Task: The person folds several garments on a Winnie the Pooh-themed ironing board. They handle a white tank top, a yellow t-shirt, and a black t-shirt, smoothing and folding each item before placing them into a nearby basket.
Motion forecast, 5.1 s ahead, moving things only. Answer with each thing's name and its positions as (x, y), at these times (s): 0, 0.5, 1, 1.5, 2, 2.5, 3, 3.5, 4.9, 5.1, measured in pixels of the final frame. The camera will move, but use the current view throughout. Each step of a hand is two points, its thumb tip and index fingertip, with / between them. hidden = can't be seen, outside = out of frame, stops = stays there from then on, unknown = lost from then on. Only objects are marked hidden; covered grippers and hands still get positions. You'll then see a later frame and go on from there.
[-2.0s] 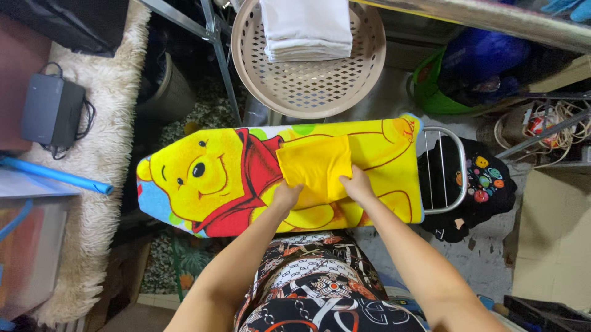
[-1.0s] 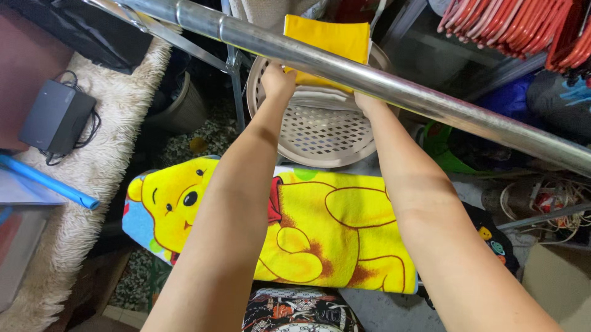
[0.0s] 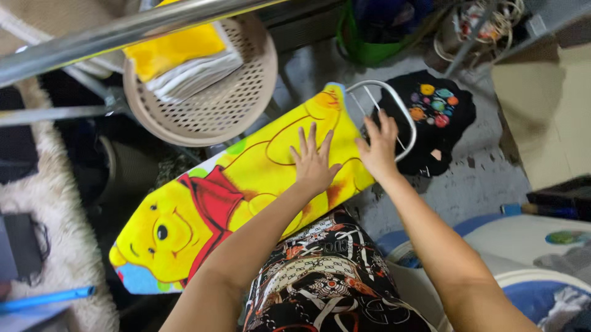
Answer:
black t-shirt with planet print: (432, 115) (432, 115) (432, 115) (444, 125) (438, 126) (443, 129) (493, 138) (405, 146) (273, 159) (276, 165)
left hand: (341, 168)/(330, 131) (428, 169)/(428, 133) (437, 150)/(436, 121) (437, 146)/(440, 120) (444, 144)/(450, 120) (441, 143)/(446, 122) (458, 149)/(468, 115) (393, 127)/(390, 133) (238, 216)/(225, 217) (218, 235)/(207, 228)
right hand: (356, 141)/(365, 119) (430, 153)/(434, 144) (410, 144)/(406, 139) (424, 136)/(419, 136) (415, 142)/(421, 136) (443, 143)/(441, 142) (549, 109)/(541, 108) (437, 151)/(445, 133) (313, 165)/(314, 153) (355, 134)/(362, 115)

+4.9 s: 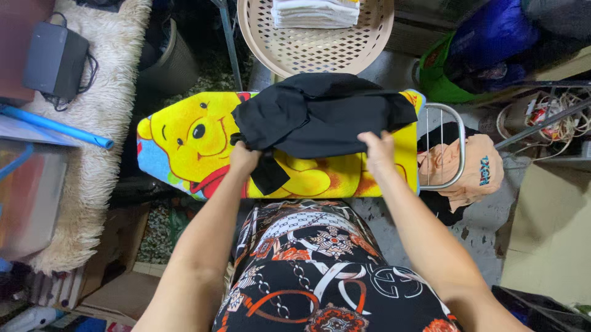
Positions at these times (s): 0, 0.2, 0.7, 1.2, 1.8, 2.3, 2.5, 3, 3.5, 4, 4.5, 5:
black t-shirt with planet print: (321, 115) (327, 120) (323, 144) (329, 139) (318, 138) (330, 127) (331, 129) (321, 72) (307, 103) (301, 122) (301, 133) (299, 130)
left hand: (260, 149)/(247, 144) (241, 153)/(231, 142) (221, 142)/(232, 145) (267, 155)/(248, 147) (208, 140)/(212, 135) (230, 124)/(208, 113) (224, 131)/(222, 133) (138, 28)/(147, 25) (169, 146)/(171, 148) (201, 156)/(198, 156) (210, 180)/(199, 174) (250, 185)/(255, 179)
right hand: (362, 137)/(366, 127) (423, 125)/(437, 112) (456, 137)/(452, 120) (408, 156)/(427, 152) (420, 140)/(426, 139) (432, 107)/(429, 101) (438, 128)/(442, 131) (508, 75)/(484, 61) (449, 153)/(442, 141) (414, 146)/(426, 146) (411, 172)/(419, 169) (408, 165)/(409, 154)

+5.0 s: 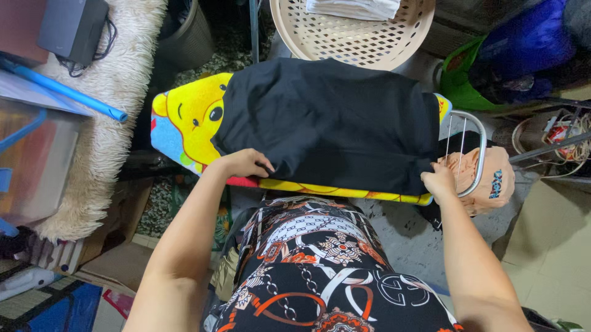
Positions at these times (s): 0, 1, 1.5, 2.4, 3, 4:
black t-shirt with planet print: (328, 126) (351, 76) (328, 127) (330, 136) (328, 87) (327, 129)
left hand: (264, 175)/(270, 169) (181, 43)/(182, 43) (214, 153)/(207, 150) (220, 159)/(211, 163) (161, 84)/(167, 67) (271, 160)/(266, 142)
right hand: (423, 175)/(426, 165) (525, 97)/(530, 93) (430, 172)/(429, 167) (425, 181)/(433, 181) (491, 124)/(494, 113) (353, 166)/(371, 146)

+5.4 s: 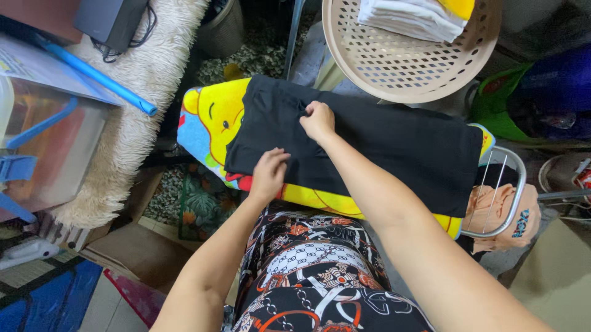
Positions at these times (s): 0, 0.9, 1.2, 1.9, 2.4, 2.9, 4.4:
black t-shirt with planet print: (356, 148) (357, 149) (359, 147) (355, 151) (354, 149) (357, 145) (353, 163)
left hand: (284, 162)/(286, 152) (233, 141)/(224, 148) (236, 158)/(229, 153) (277, 147)/(268, 124) (263, 79)/(251, 77) (259, 65)/(254, 66) (240, 136)/(237, 128)
right hand: (302, 118)/(307, 111) (316, 186)/(308, 175) (325, 194)/(323, 186) (357, 186)/(363, 162) (470, 124)/(475, 125) (478, 119)/(492, 114) (471, 204)/(474, 200)

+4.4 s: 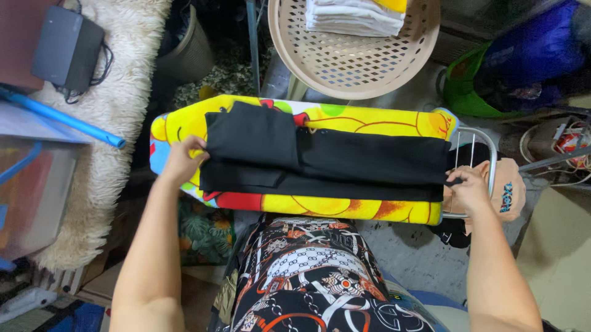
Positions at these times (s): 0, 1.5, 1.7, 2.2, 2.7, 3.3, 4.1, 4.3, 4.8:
left hand: (207, 153)/(202, 145) (211, 128)/(204, 128) (216, 123)/(210, 128) (216, 123)/(218, 129) (222, 130)/(221, 138) (219, 122)/(219, 123) (223, 134)/(208, 118) (224, 144)/(210, 134) (226, 159)/(203, 146)
right hand: (447, 182)/(448, 177) (435, 143)/(442, 146) (439, 141)/(452, 145) (442, 152)/(451, 156) (430, 149)/(446, 161) (440, 139)/(443, 141) (448, 146)/(458, 145) (426, 177)/(434, 176) (438, 193)/(444, 197)

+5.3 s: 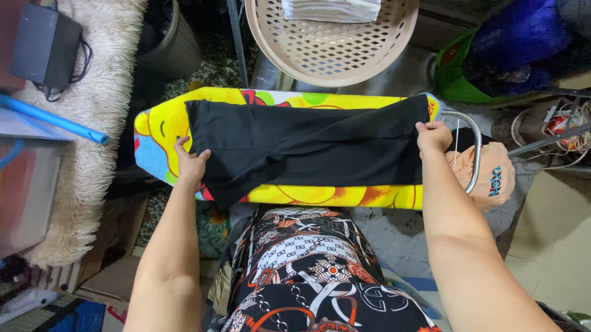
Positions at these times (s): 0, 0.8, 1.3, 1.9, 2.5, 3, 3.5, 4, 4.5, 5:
left hand: (209, 153)/(188, 138) (206, 144)/(197, 133) (203, 118)/(204, 110) (200, 104)/(198, 84) (213, 186)/(200, 172) (215, 192)/(199, 192) (204, 156)/(200, 142) (201, 140)/(197, 134) (202, 140)/(200, 138) (193, 118)/(185, 118)
right hand: (417, 123)/(426, 125) (462, 94)/(464, 100) (461, 89)/(464, 94) (460, 104)/(460, 107) (422, 147)/(430, 141) (265, 180)/(252, 170) (253, 155)/(255, 126) (237, 157)/(244, 147) (237, 151)/(238, 147) (271, 120)/(276, 115)

